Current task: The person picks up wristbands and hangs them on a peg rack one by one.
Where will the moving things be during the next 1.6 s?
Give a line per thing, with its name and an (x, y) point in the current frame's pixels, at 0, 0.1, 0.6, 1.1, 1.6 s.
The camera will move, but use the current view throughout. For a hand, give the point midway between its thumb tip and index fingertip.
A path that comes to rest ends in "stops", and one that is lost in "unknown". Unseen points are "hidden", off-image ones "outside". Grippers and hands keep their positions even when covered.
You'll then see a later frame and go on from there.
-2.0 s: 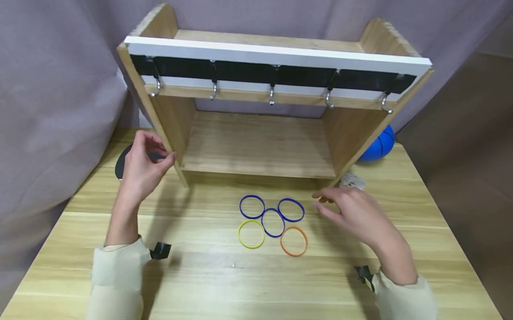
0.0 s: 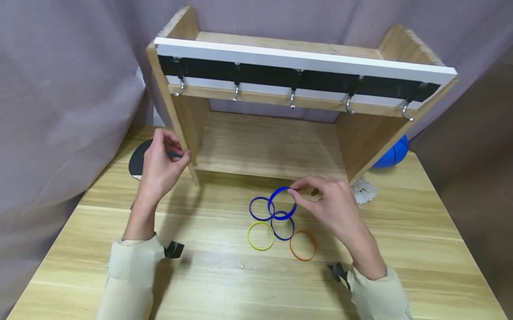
blue wristband: (282, 204) (267, 197) (199, 148) (180, 110) (183, 110)
right hand: (300, 191) (288, 186) (222, 127) (201, 84) (197, 87)

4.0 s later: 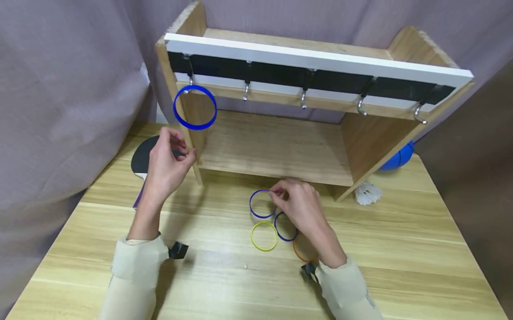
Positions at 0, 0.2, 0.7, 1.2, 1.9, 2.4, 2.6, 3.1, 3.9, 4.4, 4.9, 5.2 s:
blue wristband: (263, 204) (257, 193) (243, 123) (247, 116) stops
blue wristband: (286, 227) (286, 227) (286, 227) (286, 227) (286, 227) (286, 227) (286, 227) (287, 226) (286, 226) (286, 225) (287, 220) (288, 203)
right hand: (279, 192) (272, 179) (269, 104) (269, 97) (283, 112) (303, 197) (304, 207) (303, 216) (305, 219) (306, 217) (303, 210) (307, 194)

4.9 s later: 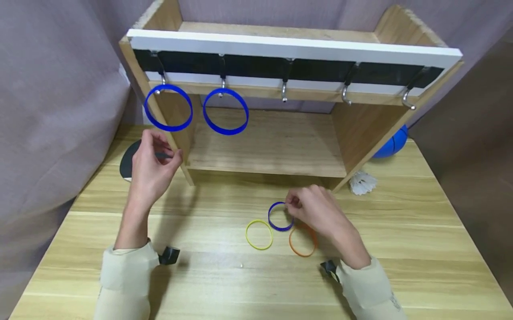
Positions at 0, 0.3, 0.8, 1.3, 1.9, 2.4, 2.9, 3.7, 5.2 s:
blue wristband: (281, 216) (281, 199) (286, 142) (285, 114) (282, 116) stops
orange wristband: (303, 241) (303, 241) (303, 241) (303, 241) (303, 241) (303, 241) (303, 241) (304, 239) (306, 212)
right hand: (296, 206) (298, 190) (317, 121) (313, 92) (307, 96) (323, 114) (319, 203) (321, 226) (327, 199)

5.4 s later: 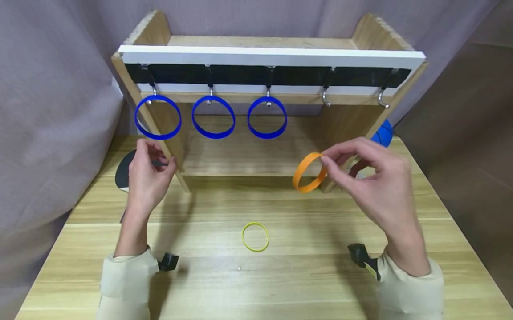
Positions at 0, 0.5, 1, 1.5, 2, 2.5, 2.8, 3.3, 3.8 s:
orange wristband: (310, 172) (323, 117) (318, 120) stops
yellow wristband: (256, 236) (256, 236) (256, 236) (256, 236) (256, 236) (255, 237) (256, 237) (281, 225) (326, 184)
right hand: (332, 161) (356, 99) (349, 104) (352, 109) (270, 209) (273, 225) (275, 225) (297, 211) (347, 173)

